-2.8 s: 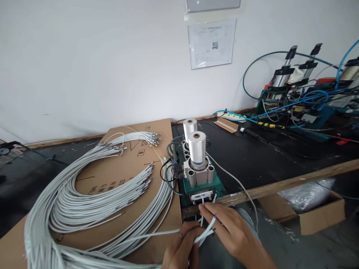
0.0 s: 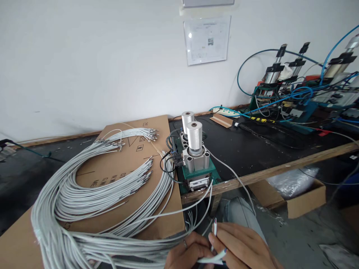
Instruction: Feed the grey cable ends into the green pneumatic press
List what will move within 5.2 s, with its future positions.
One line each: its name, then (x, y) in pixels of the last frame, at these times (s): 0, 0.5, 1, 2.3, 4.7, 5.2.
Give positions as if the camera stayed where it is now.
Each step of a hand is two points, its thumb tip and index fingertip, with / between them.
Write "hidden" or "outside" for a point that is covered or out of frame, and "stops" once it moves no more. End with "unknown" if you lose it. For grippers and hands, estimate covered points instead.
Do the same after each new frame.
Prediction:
grey cable ends (small bunch): (213, 254) (211, 232) (208, 231) (198, 231) hidden (198, 209)

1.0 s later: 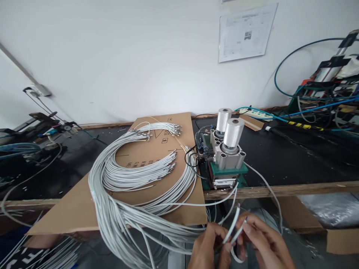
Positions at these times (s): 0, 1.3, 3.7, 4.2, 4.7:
grey cable ends (small bunch): (233, 230) (223, 227) hidden (225, 206) (221, 200)
left hand: (225, 241)/(227, 245) (226, 227)/(227, 237) unknown
right hand: (243, 224)/(237, 231) (230, 231)/(225, 240) (240, 214)/(231, 207) (241, 212)/(226, 199) (239, 201)/(224, 192)

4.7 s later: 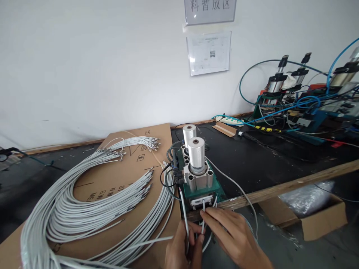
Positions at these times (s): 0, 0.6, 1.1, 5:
grey cable ends (small bunch): (199, 226) (201, 223) (201, 225) (205, 264)
right hand: (216, 225)/(202, 215) (216, 220)/(202, 213) (216, 219)/(203, 213) (208, 253)/(210, 267)

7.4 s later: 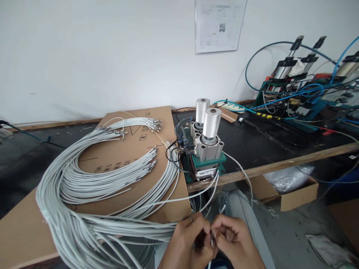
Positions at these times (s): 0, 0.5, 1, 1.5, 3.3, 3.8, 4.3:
grey cable ends (small bunch): (212, 241) (211, 240) (211, 242) (211, 242) (213, 200) (211, 194) (209, 193)
right hand: (207, 233)/(212, 243) (208, 227)/(212, 244) (208, 233)/(214, 245) (208, 228)/(213, 246) (222, 201)/(212, 191) (218, 189)/(209, 181) (220, 187)/(207, 180)

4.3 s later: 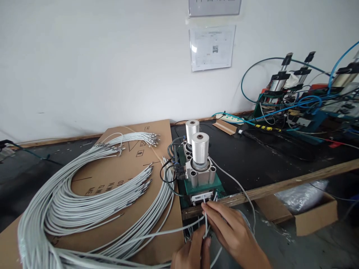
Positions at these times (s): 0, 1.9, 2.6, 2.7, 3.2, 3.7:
grey cable ends (small bunch): (206, 224) outside outside outside outside (176, 258)
large bundle of grey cables: (34, 235) (34, 235) (34, 235) (34, 235) (34, 235) outside
left hand: (204, 241)/(207, 227) outside outside outside outside outside/(167, 268)
right hand: (218, 216)/(204, 207) outside outside outside outside outside/(181, 254)

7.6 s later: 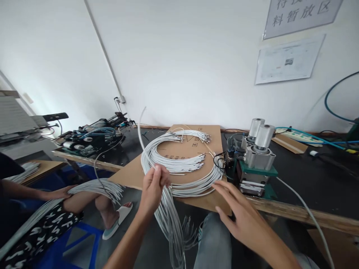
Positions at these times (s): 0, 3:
large bundle of grey cables: (158, 183) (132, 196)
right hand: (225, 208)/(215, 187) (177, 210)/(173, 213)

